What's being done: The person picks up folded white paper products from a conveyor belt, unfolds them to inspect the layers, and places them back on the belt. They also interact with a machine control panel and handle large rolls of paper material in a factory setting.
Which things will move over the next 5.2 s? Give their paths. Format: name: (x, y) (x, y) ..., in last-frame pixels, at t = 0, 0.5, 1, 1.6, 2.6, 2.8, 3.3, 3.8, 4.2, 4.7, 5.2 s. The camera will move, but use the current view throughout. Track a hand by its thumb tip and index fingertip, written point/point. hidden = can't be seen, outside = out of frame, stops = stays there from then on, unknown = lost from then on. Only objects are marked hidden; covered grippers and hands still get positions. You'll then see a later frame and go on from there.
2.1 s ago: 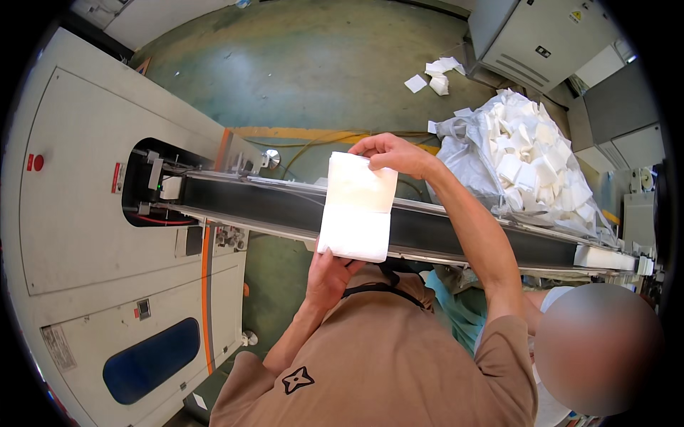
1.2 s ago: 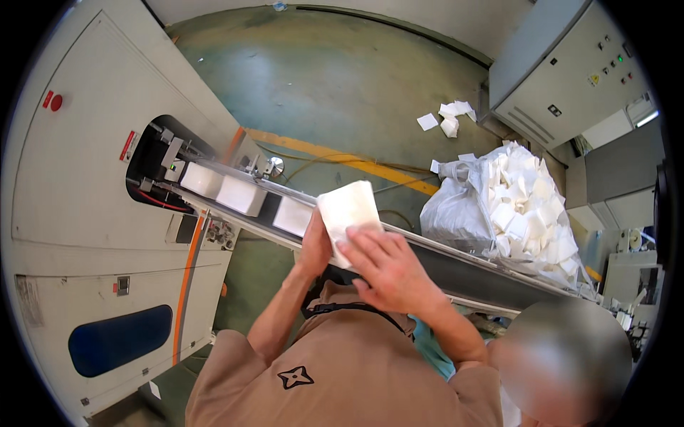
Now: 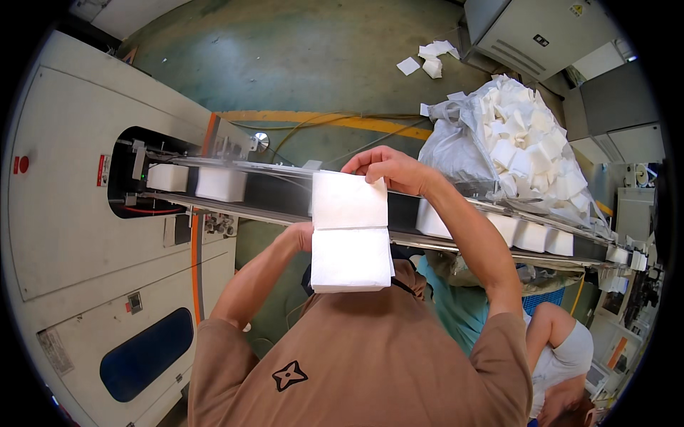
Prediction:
stack of folded white paper tissues: (351, 243) (353, 239) (345, 229) (384, 191) (389, 213) (370, 214) (307, 201) (404, 209) (475, 225) hidden hidden
left hand: (349, 224)/(369, 229) (355, 218)/(375, 226) (350, 183)/(375, 202) (385, 203)/(349, 155) (378, 213)/(349, 172) (359, 213)/(330, 178) (272, 195)/(278, 181) (369, 194)/(366, 200) (382, 213)/(378, 204) (231, 183)/(230, 181) (228, 181)/(229, 180)
right hand: (370, 181)/(344, 176) (378, 181)/(348, 172) (392, 255)/(363, 235) (383, 228)/(407, 179) (408, 221)/(421, 184) (385, 222)/(402, 182) (346, 215)/(368, 181) (404, 239)/(411, 220) (405, 235)/(404, 225) (382, 210)/(382, 206) (386, 207)/(390, 205)

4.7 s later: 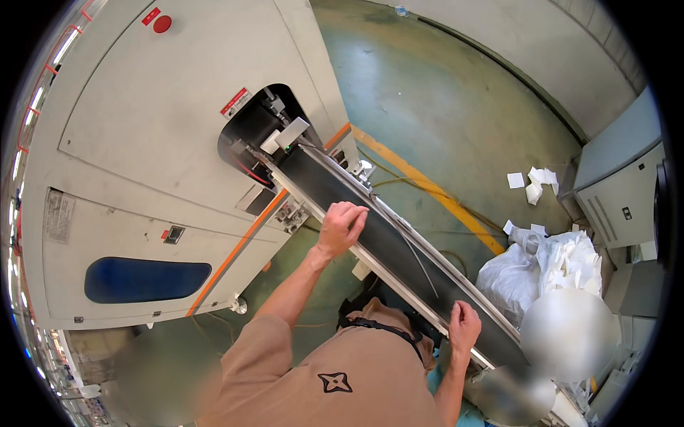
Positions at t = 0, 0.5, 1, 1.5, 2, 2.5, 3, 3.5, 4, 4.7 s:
stack of folded white paper tissues: hidden hidden hidden hidden hidden hidden (360, 214) (429, 278) (519, 366) (386, 377)
left hand: (364, 214)/(365, 212) (360, 209)/(362, 209) (336, 193)/(341, 190) (334, 183)/(339, 178) (336, 185)/(340, 180) (334, 185)/(339, 177) (333, 185)/(338, 177) (332, 184)/(337, 176) (333, 184)/(338, 177) (361, 365)/(386, 346)
right hand: (458, 307)/(459, 304) (464, 308)/(467, 307) (462, 305)/(465, 308) (463, 307)/(462, 314) (448, 295)/(454, 288) (385, 244)/(392, 230) (389, 235)/(399, 234) (435, 285)/(437, 282) (517, 370)/(529, 380) (392, 379)/(422, 377)

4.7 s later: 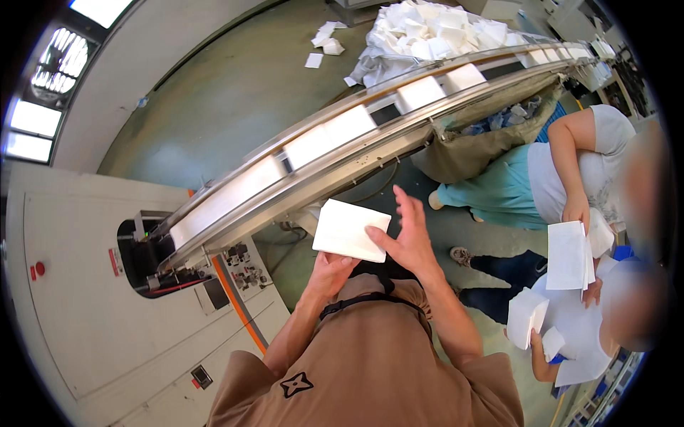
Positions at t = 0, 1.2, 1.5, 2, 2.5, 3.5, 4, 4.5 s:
stack of folded white paper tissues: (352, 231) (349, 255) (348, 253) (346, 246) (324, 228) (280, 147) (421, 112) hidden
left hand: (350, 257)/(347, 224) (341, 298)/(337, 267) (339, 295)/(337, 264) (338, 290)/(335, 261) (330, 267)/(329, 243) (308, 186)/(305, 163) (306, 186)/(283, 171) (344, 282)/(335, 282)
right hand: (375, 228)/(390, 193) (368, 213)/(337, 207) (365, 212)/(336, 207) (357, 205)/(333, 198) (346, 192)/(319, 173) (329, 152)/(326, 141) (442, 116)/(434, 115) (448, 101)/(448, 99)

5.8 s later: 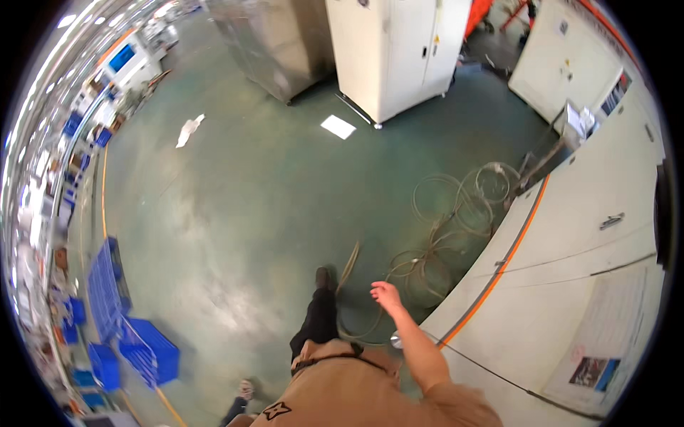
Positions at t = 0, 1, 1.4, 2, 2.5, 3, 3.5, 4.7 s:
left hand: (288, 384)/(286, 385) (361, 143)/(357, 146) (440, 56)/(439, 60) (502, 75)/(500, 75) (575, 93)/(574, 95) (602, 119)/(600, 121) (626, 108)/(626, 109) unknown
right hand: (377, 288)/(371, 286) (474, 96)/(471, 97) (471, 142)/(472, 143) (550, 89)/(550, 91) (556, 132)/(555, 133) (614, 137)/(614, 140) (635, 127)/(638, 126) unknown

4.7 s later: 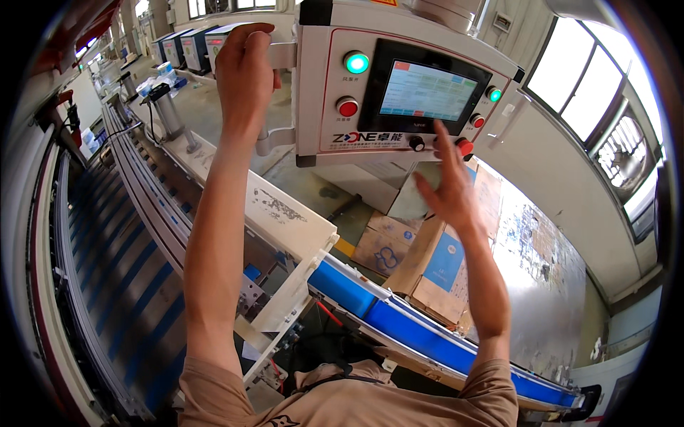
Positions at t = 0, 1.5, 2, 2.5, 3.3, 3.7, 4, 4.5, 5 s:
touchscreen control panel with handles: (411, 94) (399, 83) (403, 83) (404, 94) (403, 86) stops
left hand: (261, 37)/(278, 30) (260, 31)/(269, 38) (255, 26)/(254, 35) (252, 30)/(267, 37) (255, 33)/(267, 41) (256, 33)/(268, 41) (256, 32)/(269, 41) (256, 33)/(269, 43) (250, 31)/(262, 40)
right hand: (423, 175)/(441, 122) (476, 88)/(493, 62) (473, 88)/(491, 58) (470, 106)/(490, 55) (474, 99)/(489, 55) (470, 96)/(489, 55) stops

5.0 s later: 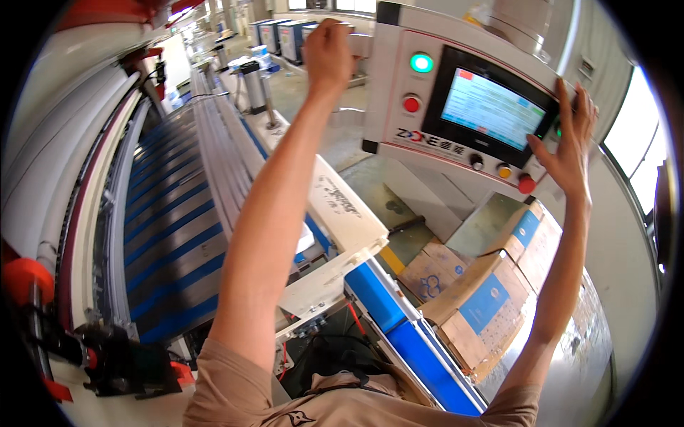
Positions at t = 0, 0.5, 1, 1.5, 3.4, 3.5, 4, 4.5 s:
left hand: (338, 24)/(349, 35) (339, 26)/(349, 34) (338, 26)/(349, 35) (338, 27)/(349, 35) (265, 181)/(267, 165) (232, 260)/(236, 250) (179, 318)/(178, 321) (191, 304)/(192, 307)
right hand: (537, 129)/(560, 82) (537, 134)/(559, 81) (536, 134)/(560, 81) (533, 134)/(560, 81) (503, 162)/(516, 127) (451, 204)/(449, 174) (261, 190)/(257, 186) (269, 193)/(267, 192)

